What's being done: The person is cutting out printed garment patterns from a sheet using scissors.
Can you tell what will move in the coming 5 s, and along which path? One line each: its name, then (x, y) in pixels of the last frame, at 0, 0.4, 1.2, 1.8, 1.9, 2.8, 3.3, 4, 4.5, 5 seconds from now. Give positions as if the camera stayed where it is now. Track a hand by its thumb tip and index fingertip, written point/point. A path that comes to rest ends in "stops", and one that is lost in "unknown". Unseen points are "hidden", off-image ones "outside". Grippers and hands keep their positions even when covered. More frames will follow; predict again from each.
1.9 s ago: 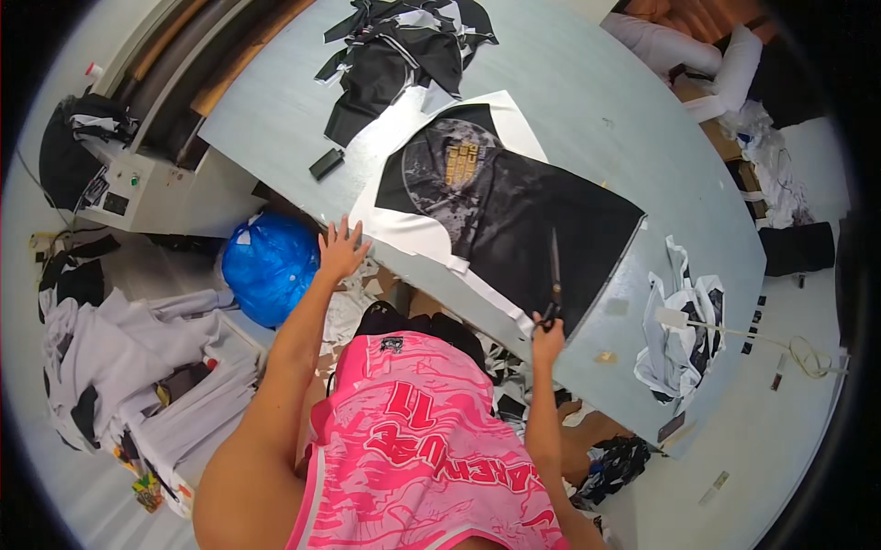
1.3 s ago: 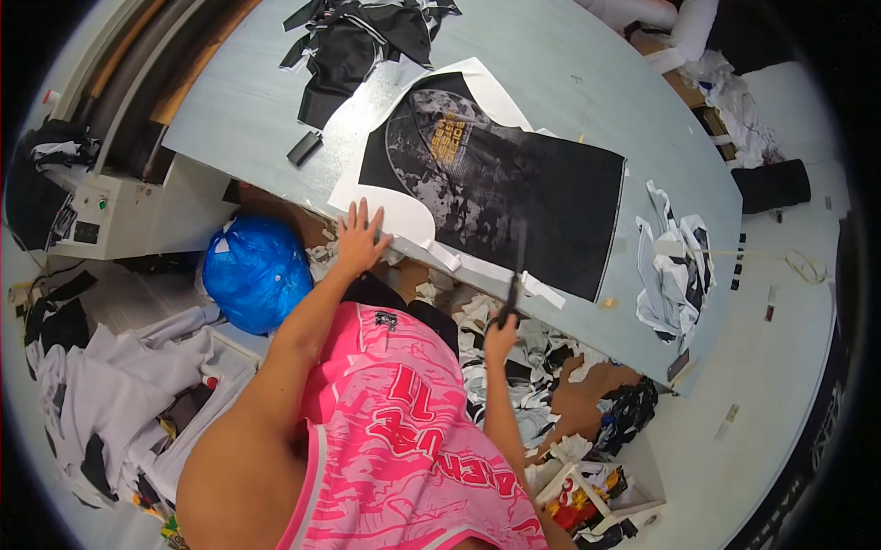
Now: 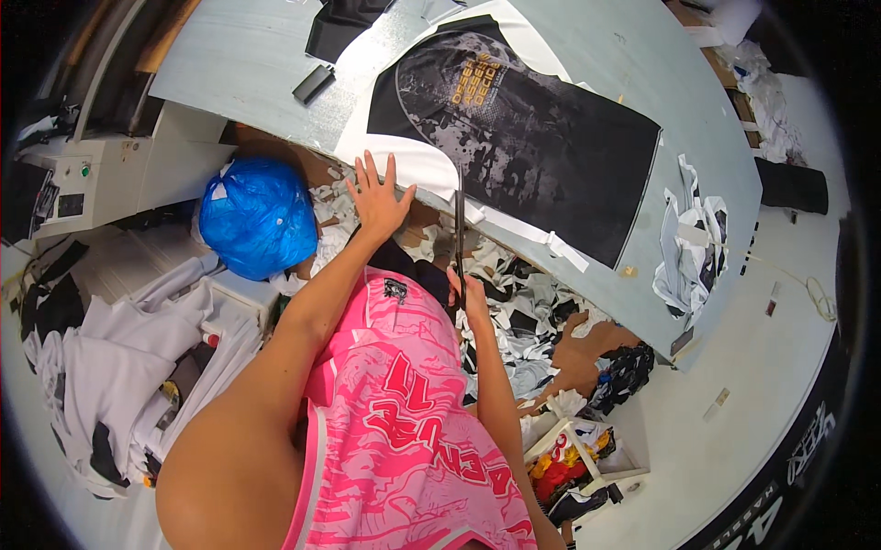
large black scissors: (460, 250) (462, 245) (478, 234) (498, 215) (499, 211) (482, 171) (467, 157) (438, 149) (393, 146) (600, 198)
right hand: (448, 270)/(451, 287) (451, 266)/(459, 286) (473, 263)/(490, 278) (504, 246)/(530, 251) (507, 241)/(532, 247) (504, 194)/(531, 195) (483, 176)/(510, 175) (454, 171)/(480, 165) (420, 177)/(450, 172) (573, 215)/(582, 230)

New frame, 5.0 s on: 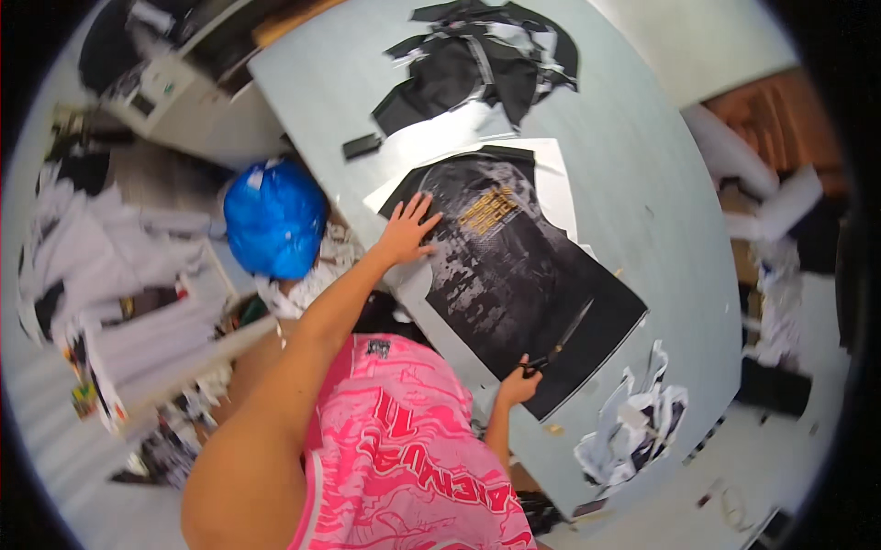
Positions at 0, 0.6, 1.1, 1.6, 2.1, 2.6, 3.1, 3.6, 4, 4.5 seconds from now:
large black scissors: (556, 349) (574, 370) (660, 337) (439, 397) (407, 368) (409, 372) (411, 367) (413, 350) (415, 339) (405, 342)
black printed shirt panel: (512, 275) (496, 297) (541, 293) stops
left hand: (434, 248)/(441, 213) (438, 243)/(446, 211) (556, 188)/(554, 158) (389, 305)/(378, 303) (410, 312)/(406, 316) (410, 311)/(407, 314) (409, 310)/(405, 312) (409, 312)/(404, 315) (410, 313)/(404, 316) (377, 290)/(371, 288)
right hand: (526, 354)/(528, 370) (548, 369)/(547, 382) (641, 333)/(629, 344) (417, 423)/(416, 430) (396, 393)/(396, 403) (394, 389)/(400, 402) (397, 388)/(399, 402) (399, 370)/(403, 388) (399, 354)/(403, 377) (389, 366)/(387, 381)

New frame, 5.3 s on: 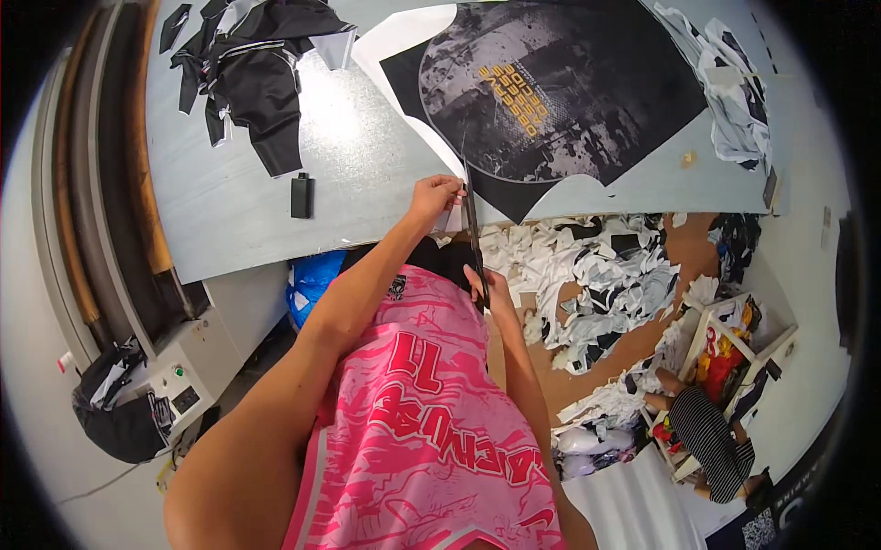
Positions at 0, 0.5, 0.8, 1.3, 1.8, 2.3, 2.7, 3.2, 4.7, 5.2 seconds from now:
large black scissors: (474, 236) (479, 235) (477, 231) (486, 236) (499, 229) (500, 210) (491, 190) (498, 170) (437, 169) (437, 170)
left hand: (459, 180)/(462, 185) (461, 179)/(464, 184) (463, 181)/(465, 184) (461, 182)/(465, 185) (461, 182)/(466, 185) (461, 184)/(466, 187) (462, 184)/(466, 187) (463, 186)/(467, 189) (404, 121)/(409, 126) (408, 118)/(412, 121)
right hand: (465, 268)/(476, 285) (471, 269)/(478, 283) (467, 262)/(476, 278) (478, 269)/(493, 284) (498, 264)/(515, 275) (502, 246)/(522, 258) (496, 224)/(516, 235) (511, 202)/(535, 209) (434, 200)/(447, 217) (435, 205)/(448, 222)

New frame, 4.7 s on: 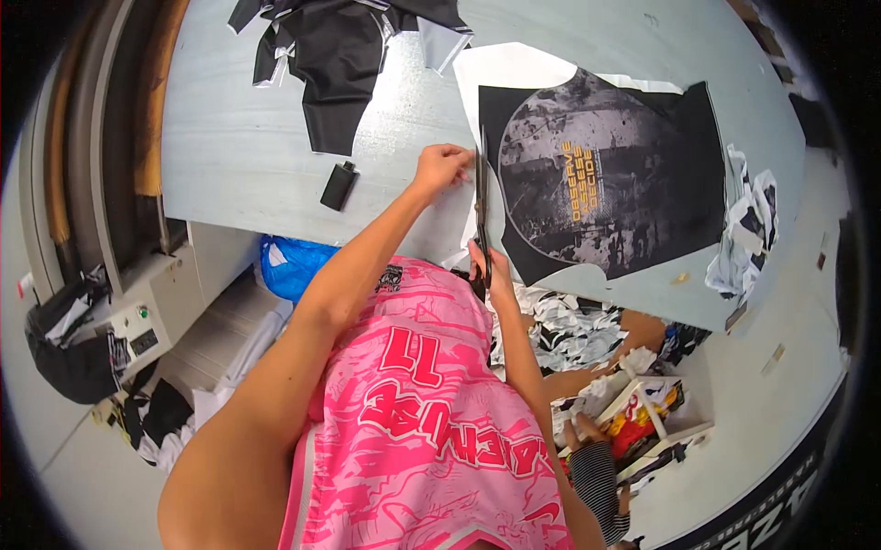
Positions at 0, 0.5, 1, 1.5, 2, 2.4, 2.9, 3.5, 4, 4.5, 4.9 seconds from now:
large black scissors: (482, 214) (479, 213) (480, 212) (481, 193) (483, 168) (484, 145) (487, 122) (574, 197) (577, 238) (634, 249) (669, 245)
black printed shirt panel: (608, 176) (607, 177) (608, 176) (609, 177) (609, 173) (609, 171) (612, 169) (611, 163) (600, 180) (603, 169) (625, 152)
narrow white fabric strip: (471, 186) (472, 178) (473, 176) (473, 176) (472, 177) (470, 163) (473, 158) (469, 233) hidden hidden hidden
left hand: (471, 154)/(471, 158) (475, 152)/(476, 156) (473, 154)/(475, 156) (471, 155)/(474, 156) (471, 156)/(473, 159) (468, 157)/(472, 161) (471, 161)/(474, 166) (464, 277)/(479, 241) (451, 283)/(439, 263) (580, 77)/(588, 47) (565, 117)/(567, 77)
right hand: (469, 244)/(472, 261) (466, 247)/(469, 264) (462, 244)/(471, 263) (464, 226)/(474, 245) (464, 198)/(477, 224) (468, 175)/(478, 198) (474, 149)/(481, 174) (546, 201)/(542, 222) (547, 246)/(548, 264) (608, 272)/(616, 273) (651, 263)/(652, 270)

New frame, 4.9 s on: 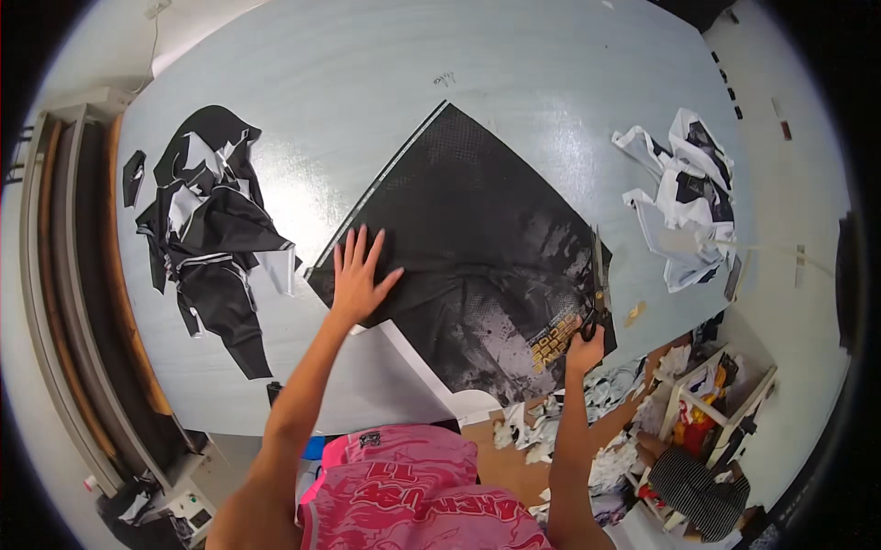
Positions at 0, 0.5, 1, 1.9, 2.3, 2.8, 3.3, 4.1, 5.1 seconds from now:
large black scissors: (597, 294) (592, 295) (535, 412) (516, 407) (517, 394) (521, 386) (521, 369) (533, 343) (536, 298)
black printed shirt panel: (468, 269) (497, 232) (488, 217) (502, 235) stops
left hand: (398, 273)/(380, 233) (399, 169)/(375, 139) (347, 140)/(332, 109) (465, 405)/(481, 373) (462, 406)/(482, 374) (461, 406)/(480, 375) (460, 406)/(476, 376) (473, 403)/(476, 376) (477, 404)/(477, 380)
right hand: (585, 326)/(589, 332) (575, 323)/(582, 322) (515, 441)/(520, 449) (511, 428)/(515, 437) (513, 421)/(520, 428) (520, 414)/(531, 422) (517, 392)/(532, 399) (540, 368)/(557, 370) (558, 315)/(580, 302)

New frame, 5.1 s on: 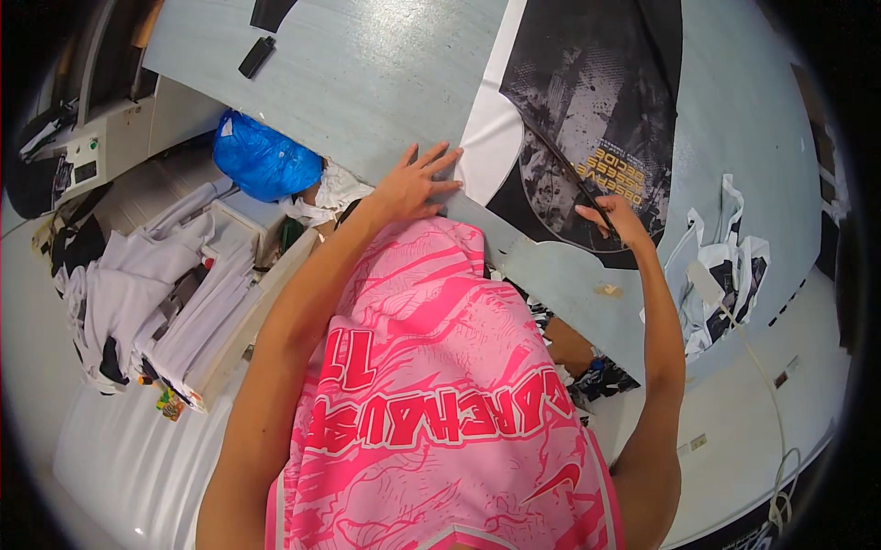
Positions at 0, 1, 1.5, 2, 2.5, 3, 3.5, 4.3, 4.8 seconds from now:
large black scissors: (575, 179) (512, 184) (479, 163) (479, 162) (488, 140) (498, 109) (511, 74) (522, 35) (530, 3)
left hand: (436, 209)/(460, 186) (457, 143)/(459, 123) (490, 85)/(484, 93) (472, 88)/(476, 72) (464, 97)/(491, 84) stops
right hand: (578, 210)/(602, 224) (504, 223)/(506, 244) (455, 183)/(460, 212) (453, 190)/(455, 217) (459, 166)/(463, 192) (470, 132)/(475, 159) (481, 101)/(486, 129) (498, 54)/(500, 86) (508, 16)/(513, 47)

